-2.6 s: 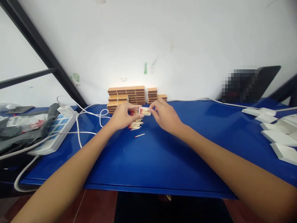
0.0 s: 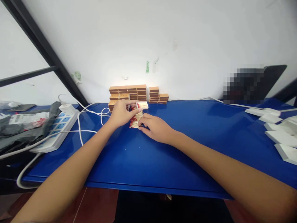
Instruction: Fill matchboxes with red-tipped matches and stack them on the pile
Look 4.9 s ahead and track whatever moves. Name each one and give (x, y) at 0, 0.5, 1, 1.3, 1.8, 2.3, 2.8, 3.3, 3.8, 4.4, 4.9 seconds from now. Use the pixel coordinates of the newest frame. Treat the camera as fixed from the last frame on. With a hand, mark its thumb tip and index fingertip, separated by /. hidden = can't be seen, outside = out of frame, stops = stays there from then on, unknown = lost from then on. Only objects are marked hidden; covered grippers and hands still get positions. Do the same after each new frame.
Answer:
white matchbox tray: (142, 105) (142, 106) (143, 106) (143, 106) (142, 107) (148, 114) (147, 113) (144, 107) stops
small bunch of red-tipped matches: hidden hidden (137, 131) (134, 131) (134, 134) (149, 110) (147, 111) hidden hidden hidden hidden
left hand: (143, 110)/(140, 104) (143, 110)/(140, 104) (144, 111)/(140, 107) (143, 110)/(140, 108) (143, 111)/(140, 109) (147, 117)/(147, 110) (147, 117)/(147, 110) (145, 111)/(142, 108) (146, 112)/(143, 108) (145, 112)/(141, 111) (144, 112)/(142, 108)
right hand: (141, 128)/(140, 129) (141, 129)/(141, 129) (141, 129)/(143, 131) (137, 130)/(140, 133) (138, 132)/(140, 133) (152, 109)/(153, 111) (150, 110)/(151, 110) (143, 128)/(143, 130) (138, 131)/(137, 130) (138, 131)/(137, 130) (137, 132)/(136, 134)

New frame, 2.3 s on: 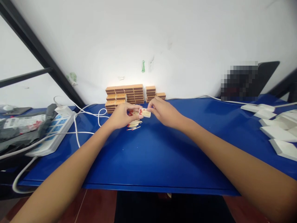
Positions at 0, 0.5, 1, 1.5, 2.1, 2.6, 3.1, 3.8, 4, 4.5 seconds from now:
white matchbox tray: (145, 113) (144, 113) (141, 107) (141, 108) (141, 108) (141, 108) (143, 110) (143, 110) (140, 106) (140, 107)
red-tipped match: hidden hidden hidden (130, 134) (130, 133) (129, 134) (145, 106) (143, 108) hidden hidden
left hand: (144, 117)/(144, 110) (144, 116)/(144, 109) (142, 111)/(139, 108) (143, 112)/(140, 108) (142, 112)/(138, 110) (141, 112)/(139, 108) (143, 114)/(142, 108) (144, 114)/(142, 109) (141, 110)/(138, 106) (143, 111)/(139, 106)
right hand: (149, 109)/(150, 110) (147, 109)/(148, 110) (141, 127)/(141, 130) (135, 131)/(135, 130) (135, 131)/(134, 130) (134, 132)/(134, 134) (150, 105)/(150, 107) (147, 109)/(147, 111) (140, 121)/(140, 122) (136, 127)/(135, 129)

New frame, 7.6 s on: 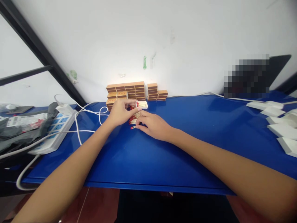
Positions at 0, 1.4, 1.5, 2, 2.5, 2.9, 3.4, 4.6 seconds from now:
white matchbox tray: (142, 105) (142, 106) (140, 104) (141, 105) (141, 105) (141, 105) (145, 109) (146, 110)
red-tipped match: (134, 128) (142, 107) hidden hidden hidden hidden hidden hidden
small bunch of red-tipped matches: hidden hidden hidden hidden (135, 126) (137, 122) (145, 107) (147, 108)
left hand: (142, 108)/(140, 106) (144, 110)/(142, 106) (143, 108)/(139, 104) (142, 110)/(139, 105) (142, 108)/(139, 105) (142, 109)/(139, 106) (145, 113)/(144, 106) (146, 115)/(147, 109)
right hand: (137, 125)/(138, 128) (146, 111)/(145, 112) (143, 118)/(143, 120) (139, 124)/(140, 125) (140, 126)/(141, 127) (142, 120)/(143, 122) (150, 107)/(150, 109) (147, 110)/(148, 108)

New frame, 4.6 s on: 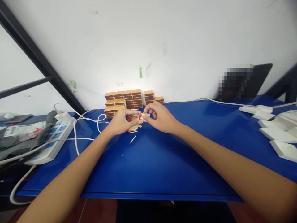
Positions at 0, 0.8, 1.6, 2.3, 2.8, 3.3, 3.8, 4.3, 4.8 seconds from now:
white matchbox tray: (144, 116) (143, 115) (141, 113) (140, 108) (147, 114) (147, 126) hidden hidden hidden
orange matchbox sleeve: (148, 92) (148, 92) (149, 92) (155, 107) (156, 110) (149, 122) (148, 115) (108, 103) (108, 102)
left hand: (143, 122)/(144, 116) (144, 120)/(141, 113) (141, 117)/(138, 110) (141, 113)/(137, 107) (148, 119)/(144, 110) (152, 128)/(149, 115) (147, 122)/(145, 113) (117, 105)/(115, 101) (117, 108)/(113, 97)
right hand: (145, 117)/(145, 115) (148, 115)/(148, 116) (154, 92)/(158, 97) (156, 102)/(161, 111) (157, 105)/(160, 114) (143, 130)/(144, 116) (151, 117)/(150, 114) (154, 114)/(155, 116) (154, 115)/(154, 118)

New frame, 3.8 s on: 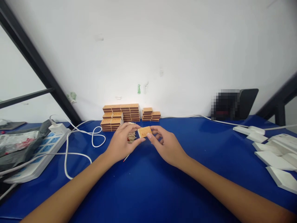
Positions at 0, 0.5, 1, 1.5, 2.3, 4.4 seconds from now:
orange matchbox sleeve: (145, 132) (106, 116) stops
left hand: (144, 138)/(142, 128) (115, 119)/(113, 114) (114, 121)/(112, 110) (120, 123)/(118, 110) (123, 126)/(108, 107) (100, 111)/(110, 118)
right hand: (148, 134)/(147, 130) (151, 131)/(152, 132) (150, 132)/(151, 134) (150, 132)/(151, 135) (150, 133)/(151, 135) (109, 109)/(110, 112)

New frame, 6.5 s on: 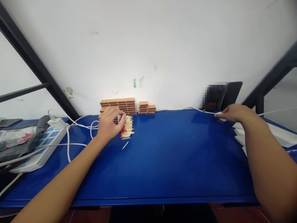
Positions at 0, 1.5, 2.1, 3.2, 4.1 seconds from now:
white matchbox tray: (220, 116) (125, 120) (126, 120) (130, 123) (130, 126)
red-tipped match: (125, 146) (126, 144) (126, 139) (132, 126) (136, 129)
left hand: (125, 115)/(125, 117) (130, 123)/(127, 113) (129, 123)/(127, 113) (132, 128)/(131, 115) (132, 130)/(132, 118)
right hand: (211, 115)/(217, 114) (129, 143)/(130, 145) (129, 139)/(130, 140) (135, 128)/(136, 129) (142, 129)/(143, 130)

